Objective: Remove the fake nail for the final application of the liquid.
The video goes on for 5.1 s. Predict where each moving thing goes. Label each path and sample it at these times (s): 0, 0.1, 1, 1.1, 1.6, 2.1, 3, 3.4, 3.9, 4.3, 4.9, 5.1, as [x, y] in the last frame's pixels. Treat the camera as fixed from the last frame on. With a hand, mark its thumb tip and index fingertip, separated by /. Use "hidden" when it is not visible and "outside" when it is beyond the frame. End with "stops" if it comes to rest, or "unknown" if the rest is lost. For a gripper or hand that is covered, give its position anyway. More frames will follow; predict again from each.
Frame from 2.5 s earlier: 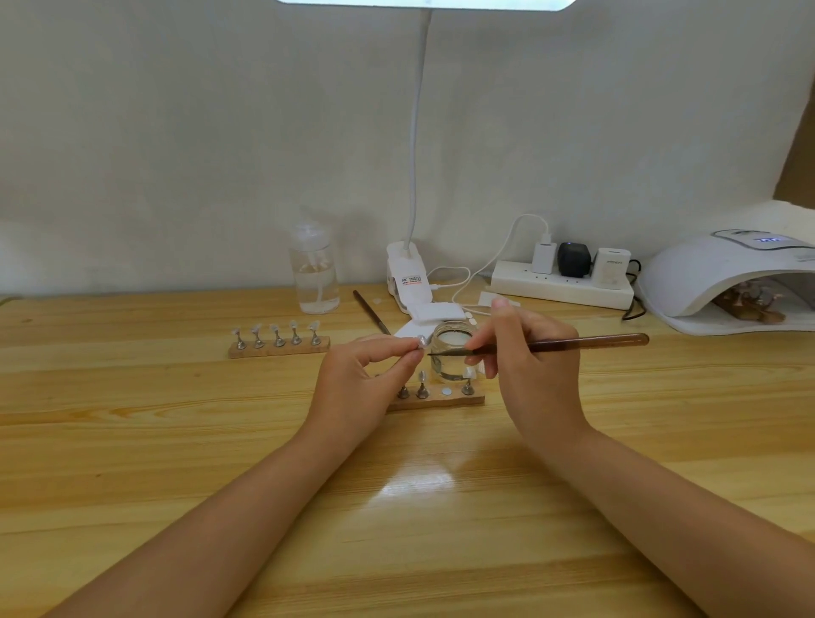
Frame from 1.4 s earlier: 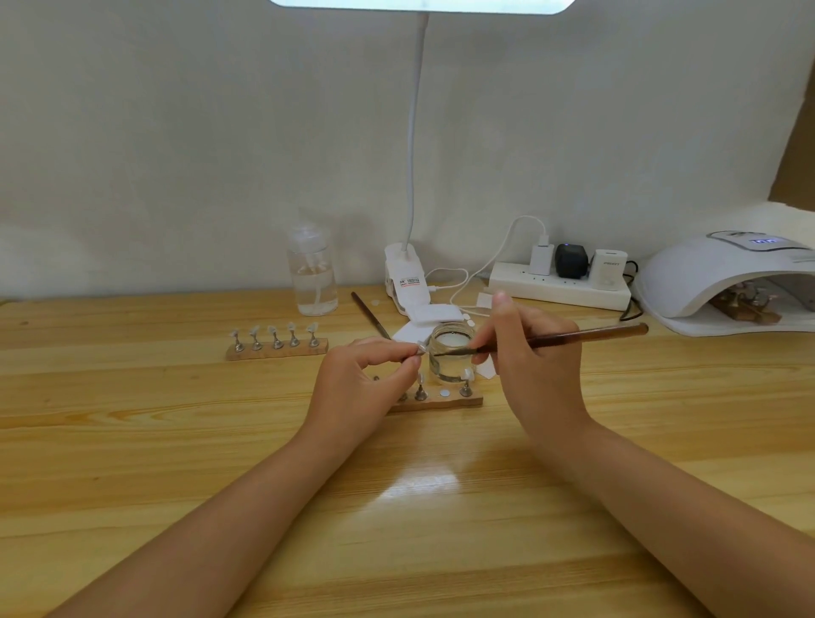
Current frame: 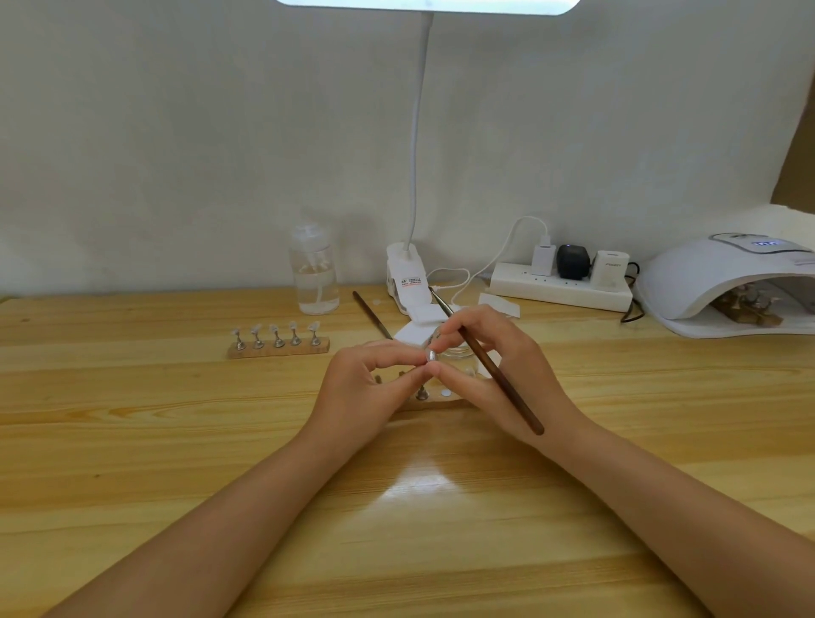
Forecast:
brown-handled nail brush: [488, 362] [491, 360] [498, 372] [503, 373] [496, 380] [491, 364] [492, 288] [516, 278] [565, 278] [535, 337] [527, 349] [536, 348]
wooden nail display stand: [430, 401] [430, 401] [420, 398] stops
fake nail on metal peg: [430, 358] [436, 355] [435, 385] stops
fake nail on metal peg: [465, 383] [465, 383] [465, 383] [465, 383] [458, 380] [436, 359] [426, 355] stops
left hand: [442, 367]/[446, 352] [450, 369]/[447, 348] [430, 400]/[425, 342] [424, 400]/[419, 342] [423, 398]/[415, 346] [452, 391]/[432, 365] [430, 367]/[438, 353] [427, 366]/[437, 353] [422, 364]/[435, 343] stops
right hand: [424, 363]/[434, 333] [428, 361]/[438, 330] [443, 382]/[453, 353] [449, 382]/[458, 354] [449, 389]/[451, 362] [430, 360]/[451, 332] [445, 291]/[463, 315] [479, 267]/[490, 288] [524, 255]/[538, 282] [478, 299]/[464, 325] [478, 297]/[459, 342] [488, 298]/[467, 350]

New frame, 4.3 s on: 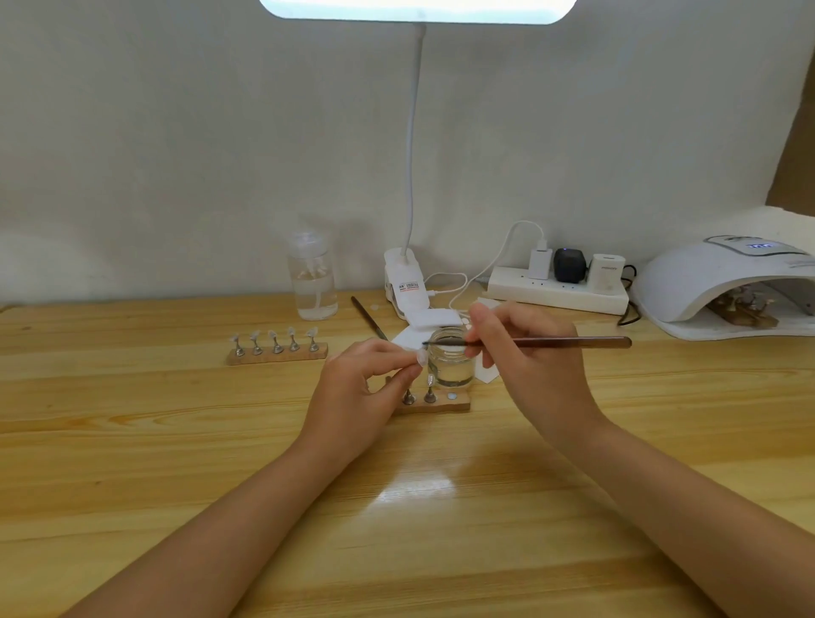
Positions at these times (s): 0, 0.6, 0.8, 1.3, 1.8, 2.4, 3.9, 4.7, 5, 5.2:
brown-handled nail brush: [527, 342] [520, 354] [529, 353] [526, 348] [519, 353] [518, 352] [513, 360] [526, 355] [520, 355] [525, 350]
right hand: [471, 305]/[457, 331] [471, 303]/[453, 347] [482, 304]/[461, 355] [481, 299]/[458, 345] [473, 306]/[456, 356] [476, 304]/[456, 349] [470, 311]/[447, 352] [480, 305]/[454, 357] [479, 303]/[453, 353] [487, 299]/[458, 344]

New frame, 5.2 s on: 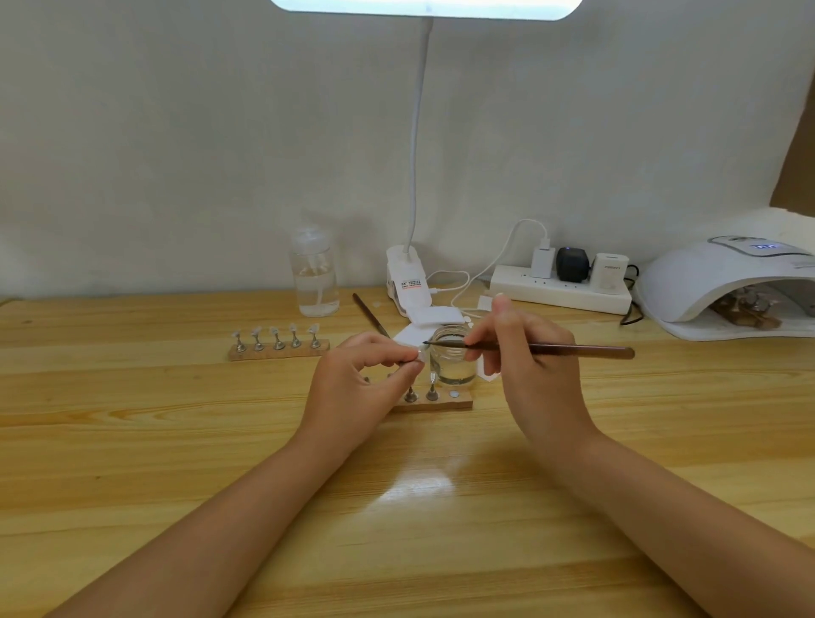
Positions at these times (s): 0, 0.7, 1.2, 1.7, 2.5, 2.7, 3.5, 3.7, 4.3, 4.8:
brown-handled nail brush: [530, 348] [535, 349] [522, 348] [531, 350] [524, 354] [538, 346] [513, 354] [487, 358] [509, 366] [503, 373]
fake nail on metal peg: [422, 356] [420, 355] [419, 354] [415, 353] [416, 348] [418, 347] [426, 356] [431, 362] [458, 374] [457, 383]
left hand: [423, 364]/[428, 354] [423, 365]/[427, 353] [418, 364]/[423, 353] [417, 361]/[423, 353] [415, 355]/[429, 344] [415, 356]/[429, 340] [432, 367]/[435, 347] [435, 373]/[439, 343] [413, 409]/[413, 341] [412, 409]/[414, 349]
right hand: [492, 296]/[462, 341] [498, 295]/[465, 346] [488, 298]/[457, 340] [493, 298]/[464, 338] [483, 301]/[453, 348] [522, 289]/[467, 327] [443, 334]/[452, 341] [420, 378]/[438, 347] [453, 382]/[464, 361] [449, 394]/[460, 374]

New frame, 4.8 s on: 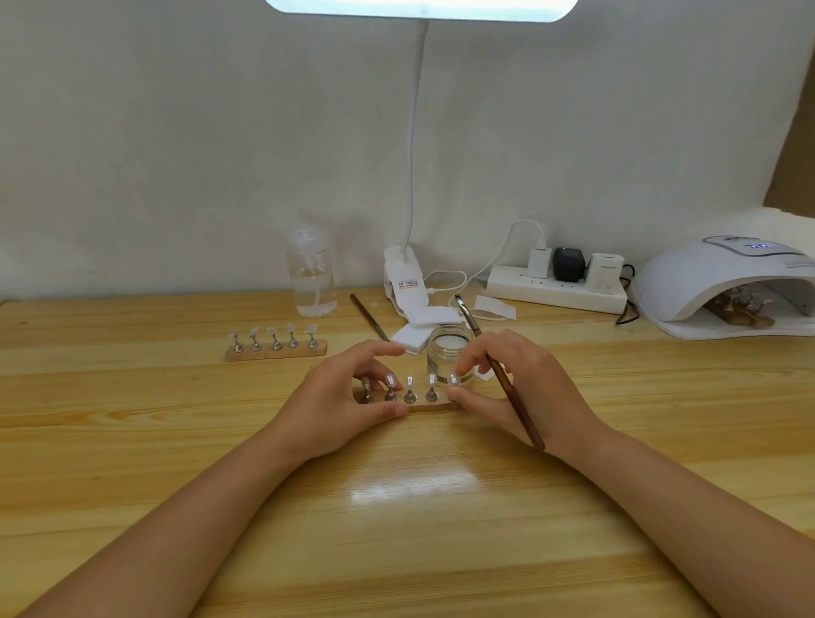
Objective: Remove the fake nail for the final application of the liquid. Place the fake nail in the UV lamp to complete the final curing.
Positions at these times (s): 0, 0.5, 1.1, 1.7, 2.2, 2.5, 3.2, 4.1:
brown-handled nail brush: [499, 372] [551, 339] [504, 389] [493, 389] stops
wooden nail display stand: [411, 403] [412, 401] [408, 394] [461, 358] [685, 313] [745, 313] [780, 330] [797, 314]
fake nail on metal peg: [432, 387] [432, 387] [431, 381] [486, 337] [699, 296] [765, 299] [809, 323] hidden
fake nail on metal peg: [453, 382] [454, 389] [452, 380] [509, 332] [711, 292] [779, 301] outside [807, 321]
left hand: [409, 409]/[411, 349] [410, 408]/[411, 354] [407, 402]/[404, 349] [462, 369]/[446, 312] [680, 314]/[647, 278] [735, 323]/[717, 285] [750, 337]/[745, 270] [710, 318]/[708, 286]
right hand: [446, 394]/[457, 373] [520, 305]/[515, 307] [494, 359]/[473, 345] [552, 308]/[535, 314] [741, 315]/[725, 326] [812, 320]/[785, 331] outside/[800, 352] [814, 323]/[807, 325]

